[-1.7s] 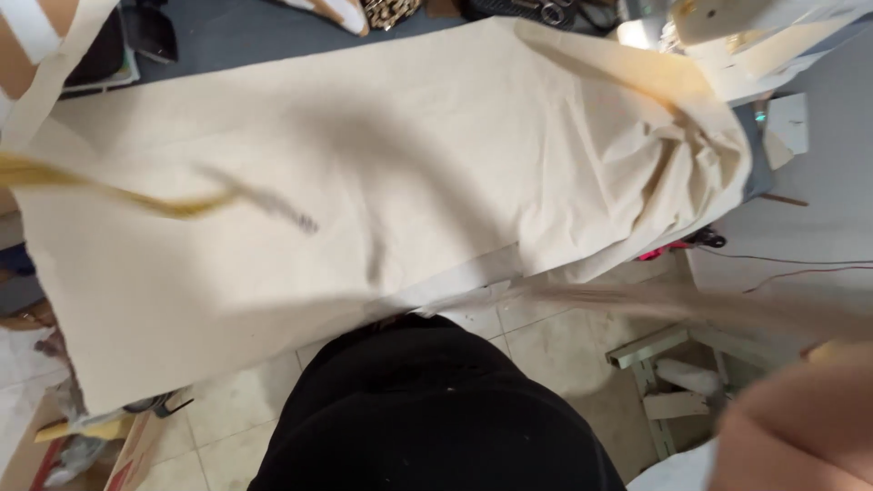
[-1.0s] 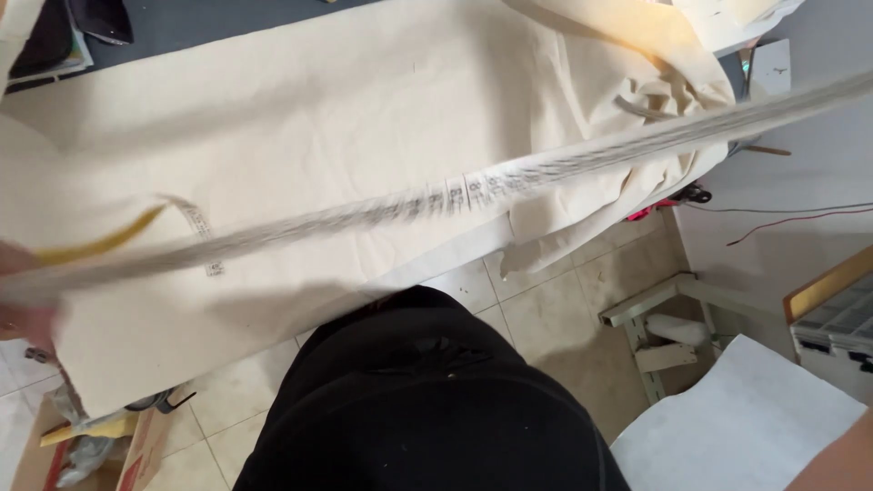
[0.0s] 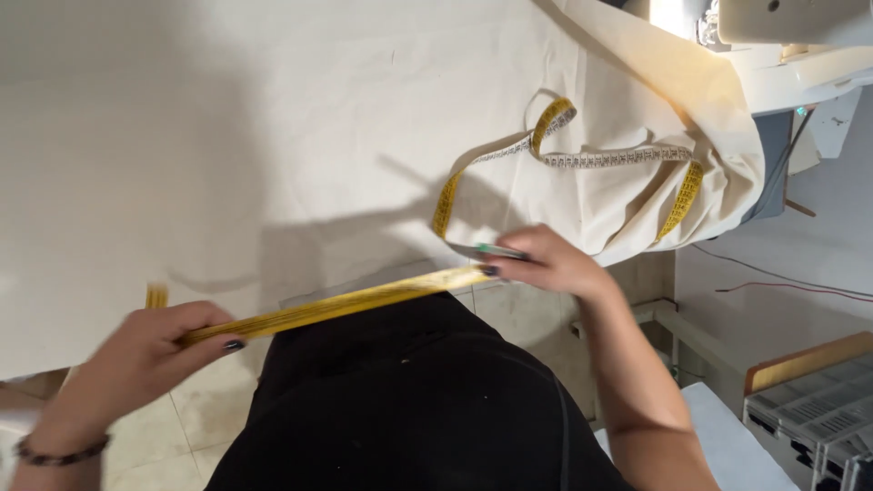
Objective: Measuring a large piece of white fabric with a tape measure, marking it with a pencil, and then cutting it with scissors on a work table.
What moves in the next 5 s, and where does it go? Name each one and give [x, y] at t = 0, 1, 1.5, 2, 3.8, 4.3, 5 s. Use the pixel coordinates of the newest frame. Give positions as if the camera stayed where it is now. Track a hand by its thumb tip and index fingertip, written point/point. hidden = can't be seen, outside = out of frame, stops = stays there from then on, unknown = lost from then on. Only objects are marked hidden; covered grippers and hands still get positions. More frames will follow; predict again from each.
yellow tape measure: [443, 218] [288, 271] [378, 345] outside [506, 424] stops
green pen: [502, 252] [530, 385] hidden hidden hidden hidden hidden
large off-white fabric: [341, 150] [341, 150] [341, 150] [341, 150] [341, 150] [341, 150] [372, 179]
left hand: [233, 340]/[239, 345] [62, 174]/[60, 182] unknown
right hand: [490, 270]/[489, 275] [527, 409]/[525, 412] unknown

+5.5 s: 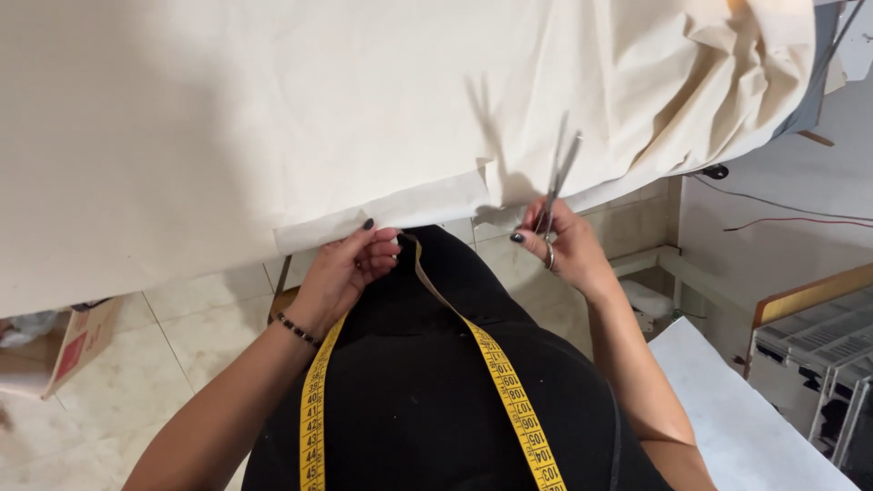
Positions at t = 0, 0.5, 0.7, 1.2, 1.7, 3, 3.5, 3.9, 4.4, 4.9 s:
metal scissors: [552, 198] [526, 232] [519, 236] [514, 231] [506, 226] [540, 198] [529, 143] [529, 128] [494, 151] [477, 154]
large off-white fabric: [382, 109] [386, 92] [391, 94] [387, 97] [385, 96] [394, 96] [389, 90] [397, 86] [401, 80] [393, 83]
left hand: [373, 224]/[393, 231] [458, 199]/[462, 190] [475, 196]/[470, 187] [472, 192]/[475, 184] [468, 191]/[473, 187] [464, 170]/[462, 177] [479, 171]/[472, 170] [482, 166]/[476, 163] [485, 149]/[480, 157] [479, 164]/[471, 162]
right hand: [515, 239]/[527, 226] [543, 267]/[529, 283] [532, 266]/[525, 283] [514, 259]/[522, 281] [502, 255]/[515, 277] [520, 232]/[528, 213] [502, 171]/[507, 171] [500, 166]/[507, 167] [488, 187]/[494, 173] [482, 174]/[492, 164]

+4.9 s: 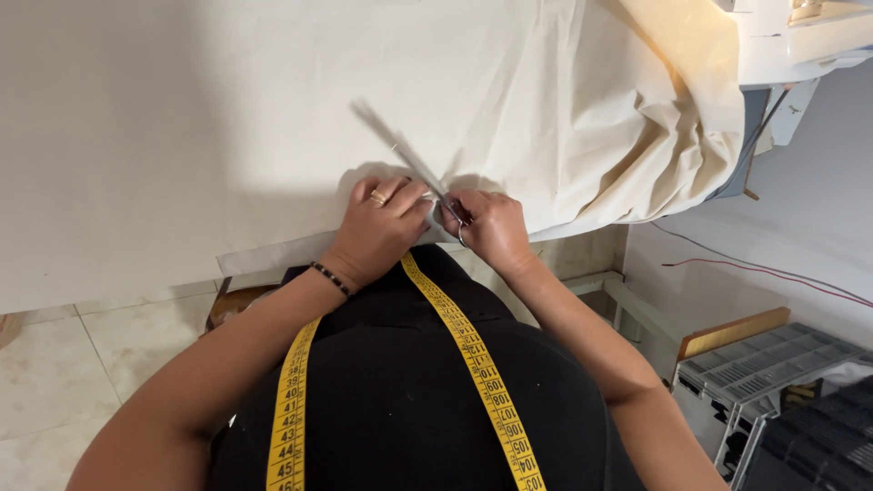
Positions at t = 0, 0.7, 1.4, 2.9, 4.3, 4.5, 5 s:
metal scissors: [436, 188] [440, 188] [444, 184] [510, 240] [483, 252] [488, 257] [488, 257]
right hand: [440, 209]/[451, 200] [443, 217]/[451, 201] [447, 211]/[454, 197] [534, 258]/[553, 247] [498, 285]/[503, 307] [499, 285]/[504, 307] [502, 276]/[504, 305]

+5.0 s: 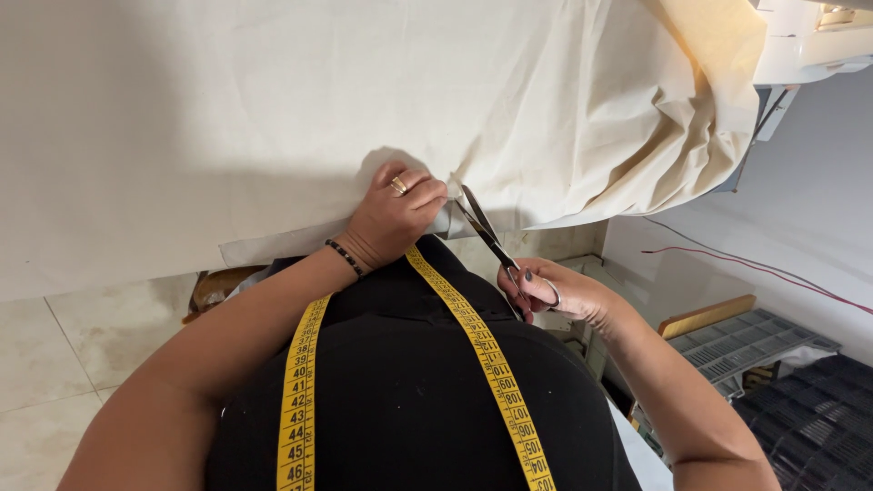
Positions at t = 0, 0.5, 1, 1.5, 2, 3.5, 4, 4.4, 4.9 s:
metal scissors: [498, 251] [487, 252] [474, 247] [465, 245] [464, 244] [462, 229] [459, 204] [461, 203] [461, 188]
large off-white fabric: [362, 116] [360, 118] [364, 104] [360, 106] [351, 110] [339, 109] [338, 101] [340, 95] [339, 88]
right hand: [514, 271]/[511, 299] [483, 288]/[493, 290] [462, 285]/[473, 288] [448, 282]/[463, 286] [444, 283]/[461, 287] [440, 260]/[453, 268] [439, 237]/[451, 248] [440, 237]/[456, 247] [442, 221]/[452, 233]

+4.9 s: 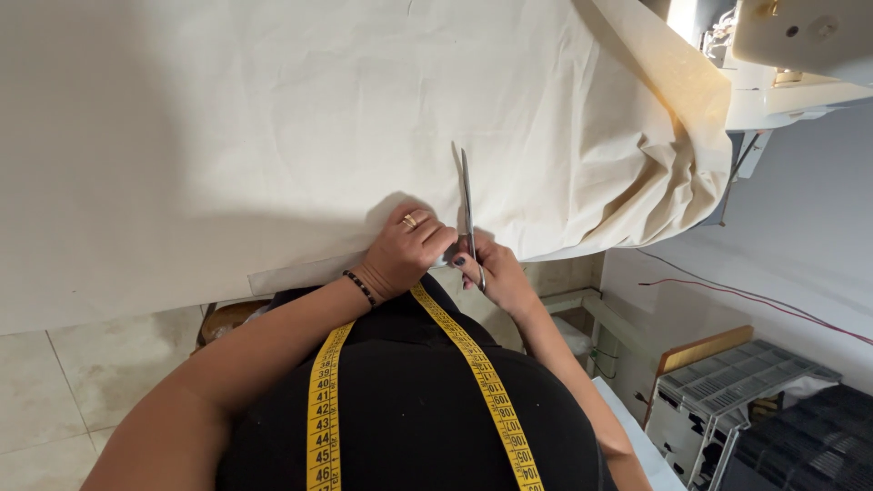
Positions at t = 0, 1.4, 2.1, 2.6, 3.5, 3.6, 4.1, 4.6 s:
metal scissors: [469, 222] [469, 193] [468, 164] [466, 138] [466, 111] [466, 108] [464, 77] [464, 41]
large off-white fabric: [362, 136] [363, 118] [347, 99] stops
left hand: [451, 227]/[445, 235] [456, 241]/[440, 235] [436, 249]/[439, 237] [434, 250]/[436, 242] [434, 250]/[435, 245] stops
right hand: [453, 253]/[462, 264] [445, 222]/[460, 239] [447, 196]/[463, 214] [449, 167]/[460, 188] [447, 143]/[457, 165] [449, 140]/[459, 161] [446, 111]/[457, 136] [448, 73]/[456, 101]

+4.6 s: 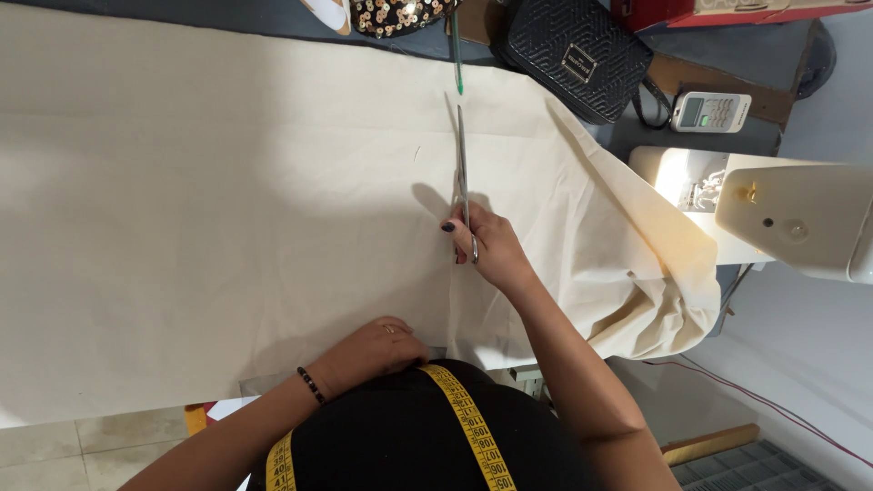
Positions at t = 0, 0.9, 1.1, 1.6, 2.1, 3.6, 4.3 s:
metal scissors: [464, 188] [471, 136] [470, 136] [522, 137] [503, 330] [502, 334] [504, 320]
large off-white fabric: [355, 211] [359, 215] [358, 216] [357, 206] [371, 250] [404, 283] [398, 277]
left hand: [423, 357]/[419, 360] [425, 362]/[422, 363] [425, 362]/[422, 364] [425, 356]/[417, 362] [416, 358]/[420, 354] [431, 369]/[425, 376] [434, 366]/[429, 375]
right hand: [445, 218]/[453, 235] [450, 168]/[453, 187] [447, 162]/[450, 182] [497, 189]/[500, 198] [502, 376]/[518, 349] [512, 365]/[523, 340] [516, 352]/[527, 326]

